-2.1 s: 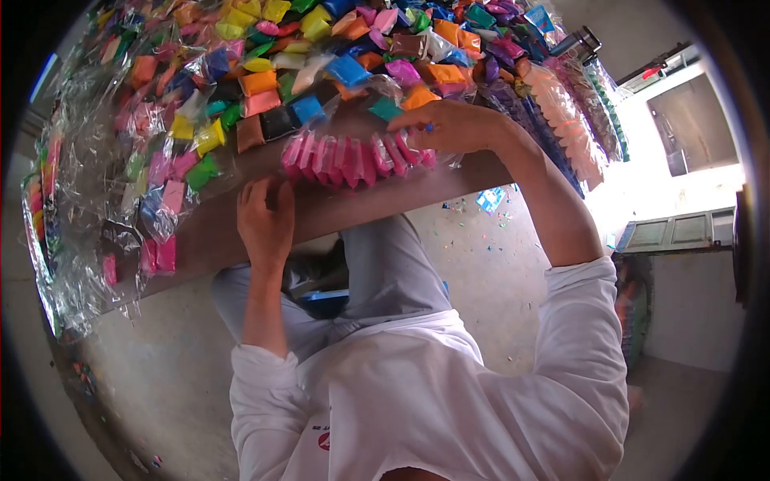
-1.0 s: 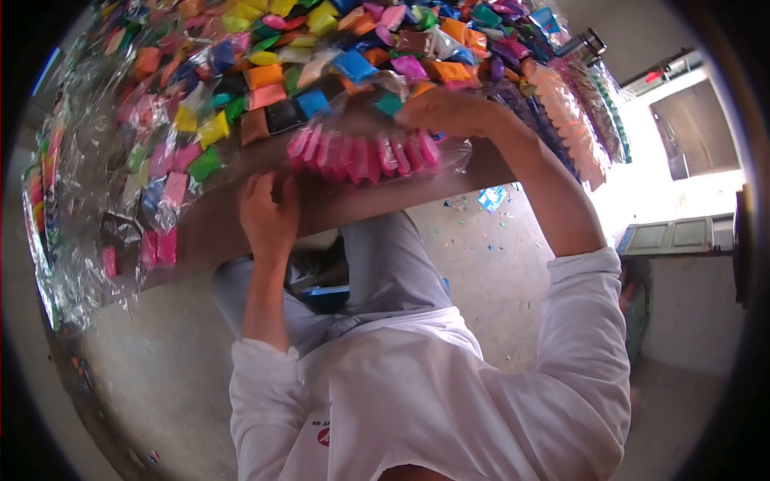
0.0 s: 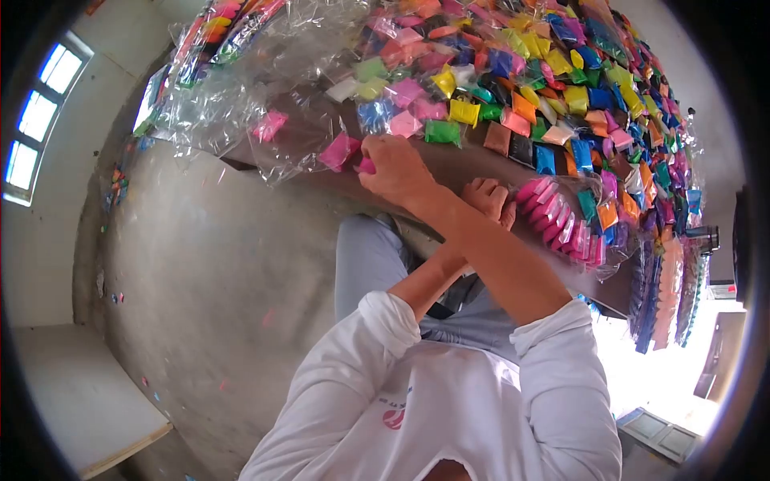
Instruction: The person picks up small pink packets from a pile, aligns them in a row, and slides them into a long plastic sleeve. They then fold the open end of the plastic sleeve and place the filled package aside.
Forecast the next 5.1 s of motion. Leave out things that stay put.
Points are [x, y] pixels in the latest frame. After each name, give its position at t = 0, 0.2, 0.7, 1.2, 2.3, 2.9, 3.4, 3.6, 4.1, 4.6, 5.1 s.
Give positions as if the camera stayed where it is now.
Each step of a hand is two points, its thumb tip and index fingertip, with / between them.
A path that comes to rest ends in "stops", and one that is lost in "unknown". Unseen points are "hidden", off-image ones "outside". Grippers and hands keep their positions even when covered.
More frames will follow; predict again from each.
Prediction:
clear plastic sleeve of pink packets: [561, 224] [561, 224] [561, 224] [561, 224] [561, 224] [562, 228] [567, 231] [565, 231] [566, 233] [561, 234] [545, 235]
small pink packet: [366, 166] [358, 152] [359, 137] [339, 149] hidden [643, 251] [635, 239] [632, 240] [625, 243] [613, 255] hidden
small pink packet: [338, 152] [338, 152] [336, 153] [332, 155] hidden [617, 253] [620, 237] [618, 239] [608, 245] [597, 252] hidden
left hand: [510, 205]/[504, 199] [511, 206]/[503, 198] [512, 207]/[506, 201] [511, 205]/[505, 199] [506, 205]/[501, 193] [539, 177]/[527, 170] [555, 200]/[546, 175] [560, 205]/[556, 178] [560, 178]/[553, 174] [545, 167]/[541, 174] [520, 162]/[520, 171]
right hand: [361, 174]/[370, 150] [350, 165]/[358, 146] [350, 151]/[361, 130] [331, 166]/[337, 140] [409, 172]/[420, 149] [632, 257]/[638, 240] [625, 247]/[635, 238] [624, 246]/[635, 235] [620, 251]/[628, 242] [620, 256]/[619, 234] [605, 250]/[603, 243]

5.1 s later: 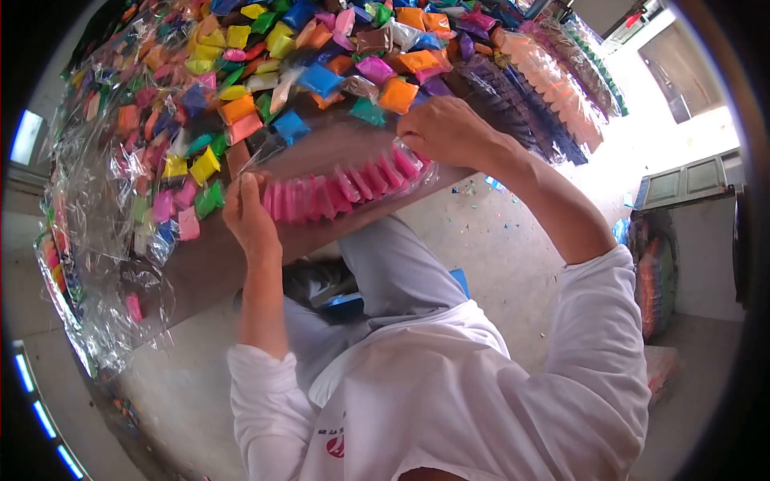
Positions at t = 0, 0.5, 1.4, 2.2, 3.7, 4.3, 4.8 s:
clear plastic sleeve of pink packets: [342, 189] [340, 183] [327, 185] [319, 193] [318, 200] [319, 191] [319, 191]
left hand: [243, 176]/[258, 175] [235, 185]/[252, 184] [234, 192]/[252, 192] [234, 197]/[252, 197] [226, 200]/[241, 207] [215, 200]/[227, 206] [233, 200]/[242, 208]
right hand: [408, 138]/[406, 131] [406, 120]/[412, 124] [399, 165]/[380, 134] [350, 210]/[317, 160] [369, 111]/[370, 128] [411, 100]/[386, 96] [383, 115]/[365, 118]

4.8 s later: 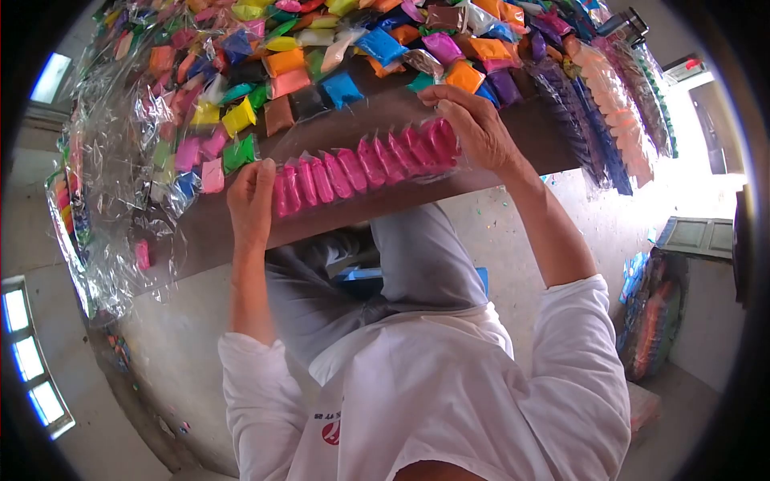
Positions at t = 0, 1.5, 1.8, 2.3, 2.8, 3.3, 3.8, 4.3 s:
clear plastic sleeve of pink packets: [363, 165] [372, 178] [371, 176] [367, 179] [337, 184] [323, 178] [358, 180] [359, 176]
right hand: [451, 100]/[428, 98] [479, 152]/[452, 123] [466, 164]/[441, 134] [412, 206]/[392, 138] [336, 218]/[313, 153] [324, 202]/[305, 155] [298, 131]/[287, 126] [283, 134]/[284, 136]

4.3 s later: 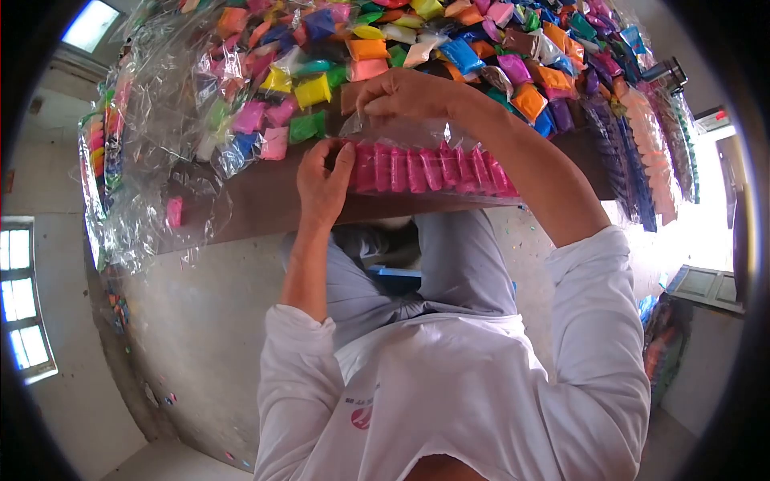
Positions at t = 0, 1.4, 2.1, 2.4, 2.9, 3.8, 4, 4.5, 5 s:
clear plastic sleeve of pink packets: [431, 170] [435, 165] [436, 157] [435, 158] [436, 158] [440, 157] [447, 156] stops
left hand: [349, 146]/[345, 146] [327, 127]/[342, 140] [320, 124]/[337, 139] [326, 126]/[331, 133] [348, 127]/[342, 128] [420, 132]/[402, 117] [433, 126]/[421, 121] [428, 132]/[414, 125] [431, 140]/[423, 137]
right hand: [367, 115]/[365, 117] [503, 116]/[503, 101] [515, 128]/[515, 113] [509, 137]/[508, 110] [498, 146]/[503, 122] [499, 141]/[502, 127] stops

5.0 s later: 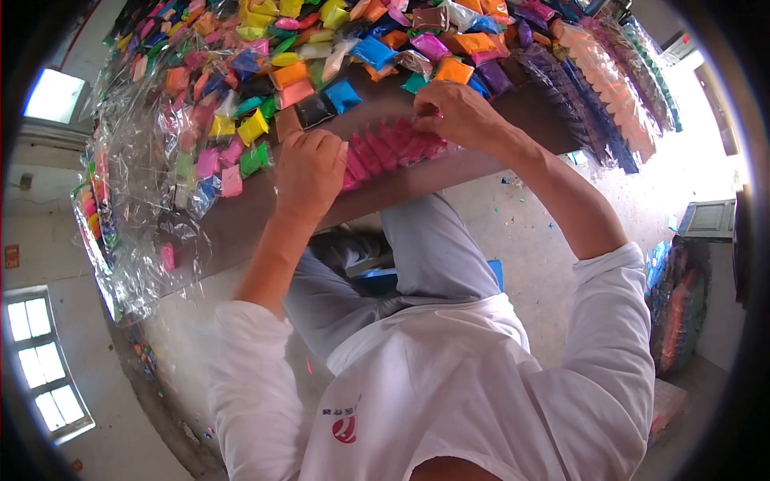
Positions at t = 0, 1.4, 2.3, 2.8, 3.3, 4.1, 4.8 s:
clear plastic sleeve of pink packets: [368, 154] [367, 164] [350, 174] [357, 176] [367, 170] [344, 181] [369, 160]
left hand: [346, 144]/[338, 145] [345, 153]/[339, 153] [305, 194]/[299, 179] [329, 221]/[312, 198] [328, 215]/[312, 201] [328, 215]/[309, 202] [356, 191]/[353, 183]
right hand: [420, 122]/[426, 111] [405, 146]/[397, 140] [410, 150]/[401, 141] [412, 141]/[402, 134] [427, 160]/[422, 132] [358, 199]/[345, 170] [392, 179]/[386, 143]

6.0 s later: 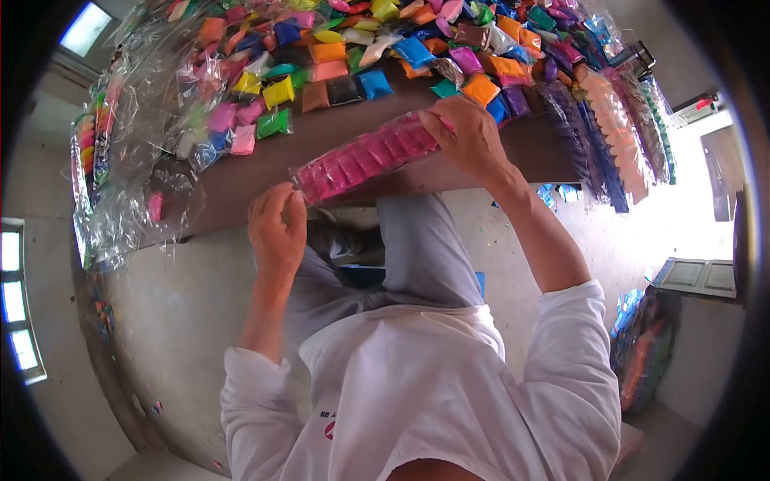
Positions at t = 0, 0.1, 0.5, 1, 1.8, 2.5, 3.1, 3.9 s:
clear plastic sleeve of pink packets: [368, 156] [366, 158] [376, 155] [393, 162] [362, 134] [373, 151] [348, 157] [338, 155]
left hand: [297, 196]/[291, 190] [293, 182]/[287, 176] [339, 150]/[327, 147] [334, 168]/[322, 161] [317, 155]/[304, 132] [254, 157]/[274, 157] [248, 162]/[276, 160] [242, 169]/[261, 164]
right hand: [427, 123]/[431, 120] [409, 112]/[420, 103] [397, 133]/[402, 114] [448, 150]/[445, 121] [428, 130]/[427, 93] [454, 136]/[442, 82] [414, 172]/[390, 119] [348, 175]/[350, 137]

